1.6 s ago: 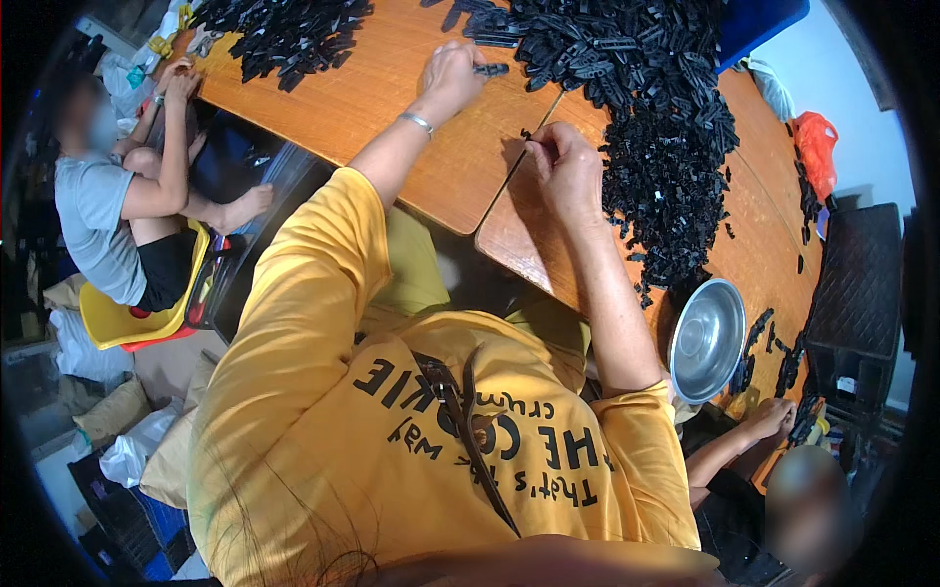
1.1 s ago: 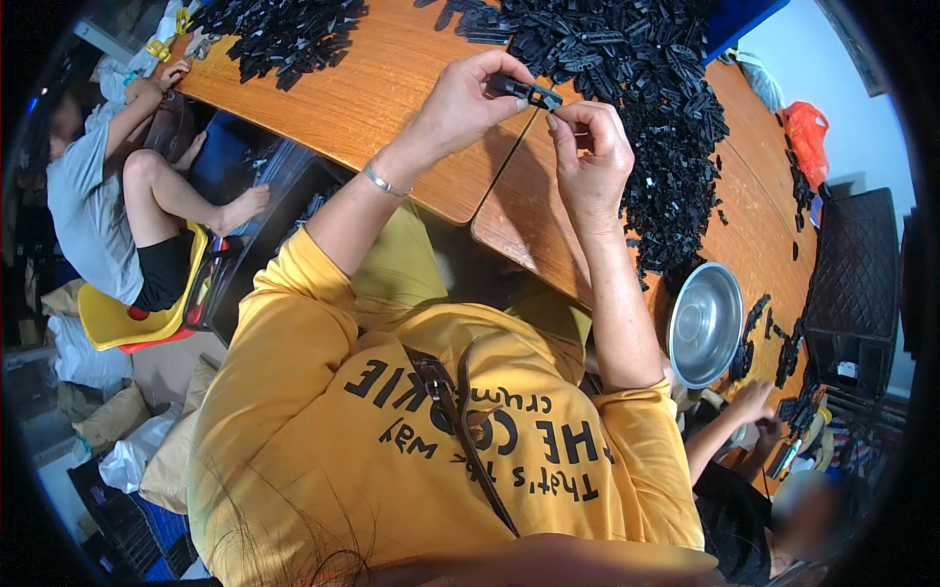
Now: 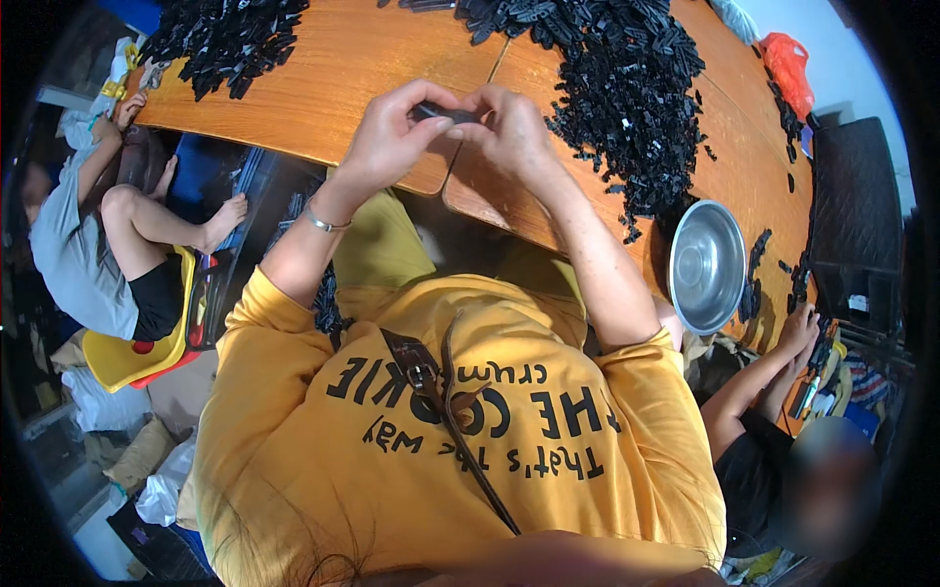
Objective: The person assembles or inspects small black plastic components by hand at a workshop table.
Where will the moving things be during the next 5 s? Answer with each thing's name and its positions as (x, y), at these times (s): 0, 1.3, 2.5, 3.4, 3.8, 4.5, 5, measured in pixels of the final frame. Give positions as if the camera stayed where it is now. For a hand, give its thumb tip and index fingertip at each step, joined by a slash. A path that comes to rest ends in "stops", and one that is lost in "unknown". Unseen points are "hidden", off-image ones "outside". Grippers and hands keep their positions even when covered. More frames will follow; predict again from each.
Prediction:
long black plastic shell: hidden (439, 31) (464, 78) (469, 77) (433, 104) hidden hidden
long black plastic shell: hidden hidden hidden hidden (424, 78) (434, 81) (443, 70)
small black plastic clip: hidden (519, 128) (485, 87) (482, 95) hidden hidden hidden
small black plastic clip: hidden hidden hidden hidden (538, 144) (516, 151) (463, 80)
left hand: (445, 124)/(452, 107) (436, 35)/(445, 14) (469, 83)/(472, 48) (469, 92)/(469, 61) (443, 119)/(445, 91) (424, 85)/(421, 65) (428, 68)/(443, 68)
right hand: (446, 135)/(465, 114) (519, 134)/(530, 125) (490, 90)/(502, 83) (488, 97)/(499, 91) (433, 143)/(460, 138) (525, 162)/(538, 150) (473, 98)/(487, 93)

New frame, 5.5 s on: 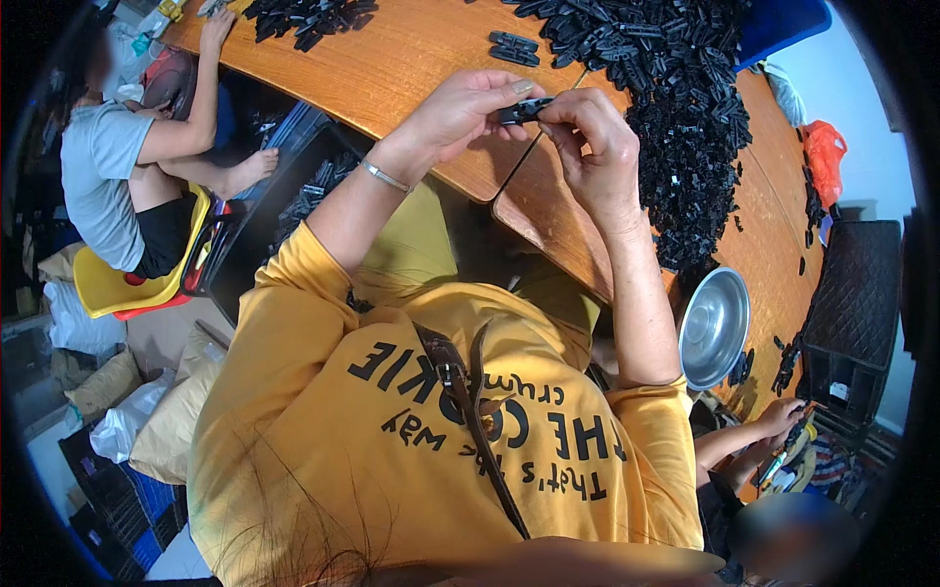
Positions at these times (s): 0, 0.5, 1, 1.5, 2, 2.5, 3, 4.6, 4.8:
long black plastic shell: (523, 110) (528, 129) (489, 157) hidden hidden hidden hidden hidden hidden
long black plastic shell: (514, 56) (514, 56) (514, 56) (514, 56) (514, 56) (525, 56) (543, 84) (541, 123) (522, 128)
left hand: (524, 84)/(541, 96) (526, 118)/(536, 122) (490, 164)/(504, 150) (324, 162)/(323, 153) (447, 90)/(448, 79) (516, 59)/(515, 45) (529, 95)/(521, 81) (542, 135)/(546, 100) (523, 144)/(535, 114)
right hand: (552, 124)/(553, 116) (543, 140)/(548, 130) (486, 171)/(504, 167) (618, 189)/(633, 174) (595, 155)/(596, 147) (580, 157)/(584, 145) (576, 121)/(583, 114) (543, 143)/(563, 131) (508, 153)/(525, 148)

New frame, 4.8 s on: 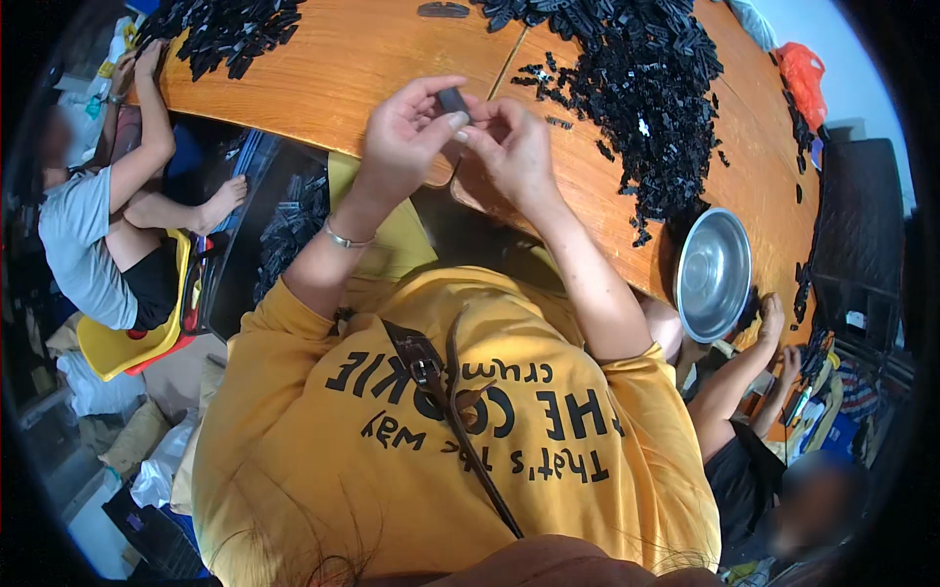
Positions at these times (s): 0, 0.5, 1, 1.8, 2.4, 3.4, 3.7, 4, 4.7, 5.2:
long black plastic shell: (444, 10) (444, 10) (444, 14) (487, 47) (476, 68) (444, 113) (297, 154) hidden hidden hidden
long black plastic shell: hidden hidden hidden hidden hidden hidden hidden hidden outside (467, 48)
small black plastic clip: hidden (560, 126) (516, 108) (513, 54) (520, 58) hidden hidden hidden hidden hidden
small black plastic clip: hidden hidden hidden hidden hidden hidden hidden (523, 89) (513, 95) (492, 50)
left hand: (461, 120)/(468, 85) (306, 150)/(308, 126) (435, 19)/(432, 5) (500, 63)/(507, 40) (479, 73)/(499, 53) (460, 126)/(463, 106) (299, 145)/(306, 133) (271, 137)/(268, 127) outside (448, 45)/(462, 49)
right hand: (452, 133)/(470, 122) (571, 135)/(576, 127) (529, 119)/(536, 113) (521, 66)/(532, 63) (522, 74)/(536, 72) (443, 145)/(468, 141) (505, 101)/(515, 94) (532, 97)/(530, 85) (523, 100)/(519, 89) (500, 66)/(506, 48)

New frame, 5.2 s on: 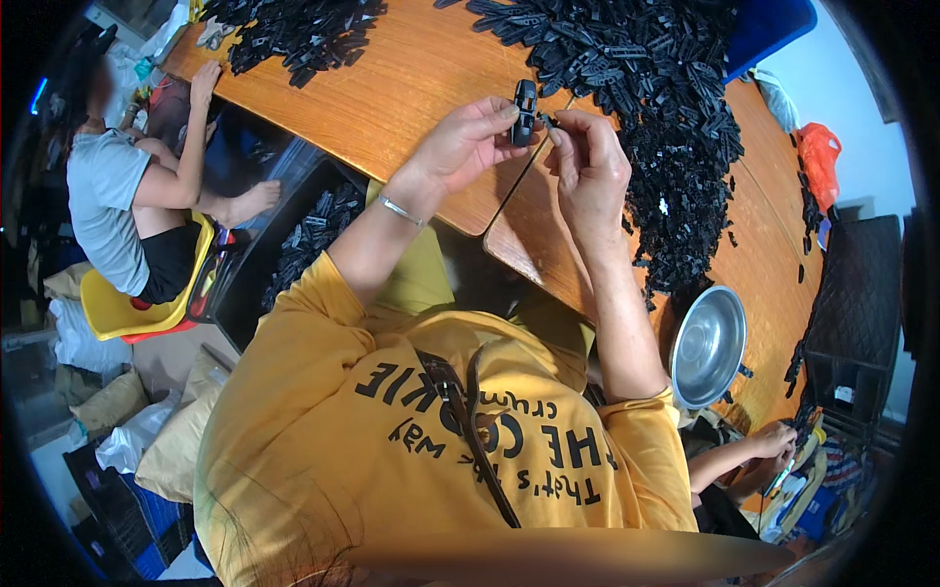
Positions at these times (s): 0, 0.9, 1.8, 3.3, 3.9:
long black plastic shell: (524, 113) (524, 142) (456, 173) hidden hidden
long black plastic shell: hidden hidden hidden (505, 52) (572, 138)
small black plastic clip: (546, 120) (542, 143) hidden hidden hidden
left hand: (508, 107)/(519, 113) (519, 119)/(538, 126) (449, 181)/(461, 157) (505, 63)/(507, 49) (572, 151)/(581, 128)
right hand: (551, 136)/(560, 121) (553, 160)/(553, 150) (481, 187)/(493, 176) (570, 166)/(588, 156) (591, 161)/(607, 165)

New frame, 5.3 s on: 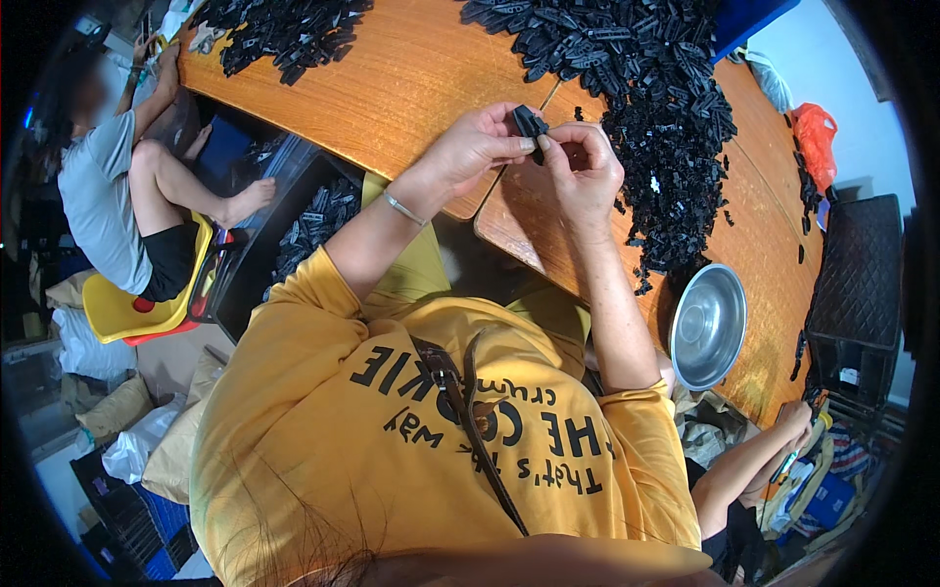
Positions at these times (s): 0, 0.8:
long black plastic shell: (529, 128) (431, 171)
left hand: (532, 144)/(540, 121) (432, 174)/(441, 151)
right hand: (545, 139)/(555, 140) (466, 192)/(481, 182)

